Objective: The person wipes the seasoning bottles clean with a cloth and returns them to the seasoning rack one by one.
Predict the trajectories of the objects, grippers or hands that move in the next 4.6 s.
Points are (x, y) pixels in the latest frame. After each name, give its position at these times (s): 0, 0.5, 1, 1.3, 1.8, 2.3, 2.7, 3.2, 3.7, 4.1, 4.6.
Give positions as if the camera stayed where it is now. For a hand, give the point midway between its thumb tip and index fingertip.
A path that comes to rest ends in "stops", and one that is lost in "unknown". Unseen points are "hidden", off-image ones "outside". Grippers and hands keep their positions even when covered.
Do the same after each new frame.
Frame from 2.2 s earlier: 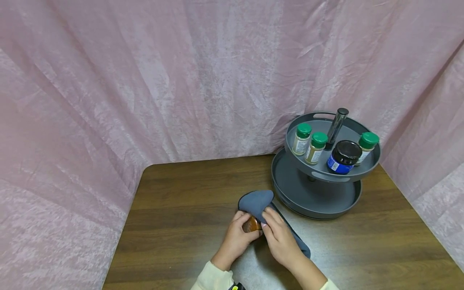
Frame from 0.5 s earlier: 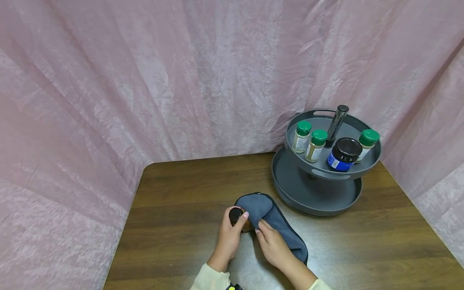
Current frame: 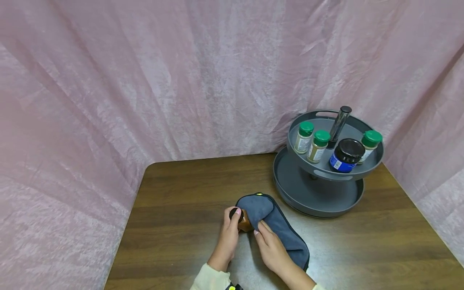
dark blue-gray cloth: (271, 218) (269, 216) (270, 217) (270, 217) (268, 216) (264, 210) (263, 208) (267, 212) (267, 211) (265, 210) (267, 215)
right hand: (251, 226) (250, 220) (251, 224) (251, 225) (248, 221) (253, 216) (253, 215) (254, 221) (253, 217) (253, 219) (253, 222)

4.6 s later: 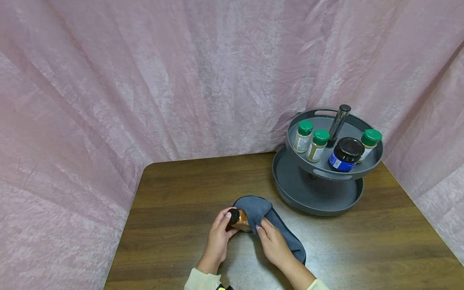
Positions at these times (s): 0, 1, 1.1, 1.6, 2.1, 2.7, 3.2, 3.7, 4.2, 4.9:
left hand: (231, 210) (243, 216) (243, 216) (240, 219) (237, 219) (244, 221) (239, 215) (238, 210) (243, 214) (244, 218)

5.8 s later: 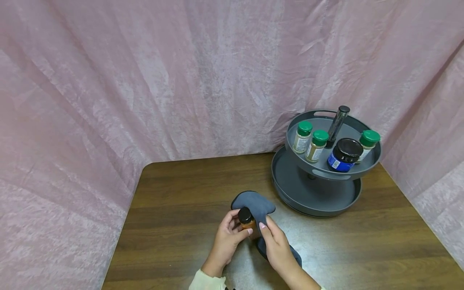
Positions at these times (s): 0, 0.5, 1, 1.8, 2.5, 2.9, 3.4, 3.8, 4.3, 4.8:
orange seasoning bottle with black cap: (246, 221) (247, 220) (246, 213) (239, 208) (242, 209) (241, 209) (240, 210) (239, 205) (241, 191) (248, 176)
dark blue-gray cloth: (261, 212) (262, 215) (264, 237) (260, 238) (261, 240) (264, 239) (276, 241) (288, 220) (302, 213) (307, 205)
left hand: (246, 220) (244, 218) (239, 210) (234, 205) (237, 205) (236, 205) (235, 204) (234, 200) (237, 188) (245, 172)
right hand: (255, 220) (259, 215) (264, 210) (265, 213) (262, 217) (266, 214) (274, 212) (290, 197) (307, 172) (312, 166)

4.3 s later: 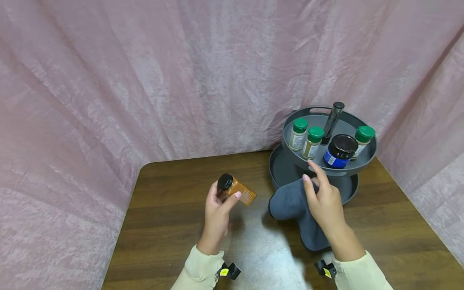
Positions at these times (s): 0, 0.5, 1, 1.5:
orange seasoning bottle with black cap: (237, 189) (244, 174) (251, 164) (260, 155)
dark blue-gray cloth: (299, 209) (303, 202) (315, 204) (335, 207)
left hand: (233, 186) (241, 170) (247, 159) (256, 150)
right hand: (303, 169) (308, 163) (321, 167) (340, 168)

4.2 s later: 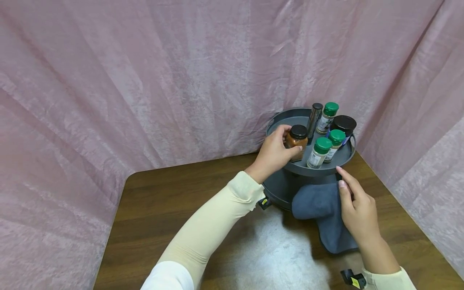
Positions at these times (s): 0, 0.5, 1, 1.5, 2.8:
dark blue-gray cloth: (327, 212) (314, 220) (293, 227) (276, 254) (249, 238)
left hand: (294, 138) (292, 134) (272, 180) (268, 233) (222, 217)
right hand: (336, 175) (317, 185) (293, 200) (273, 224) (270, 213)

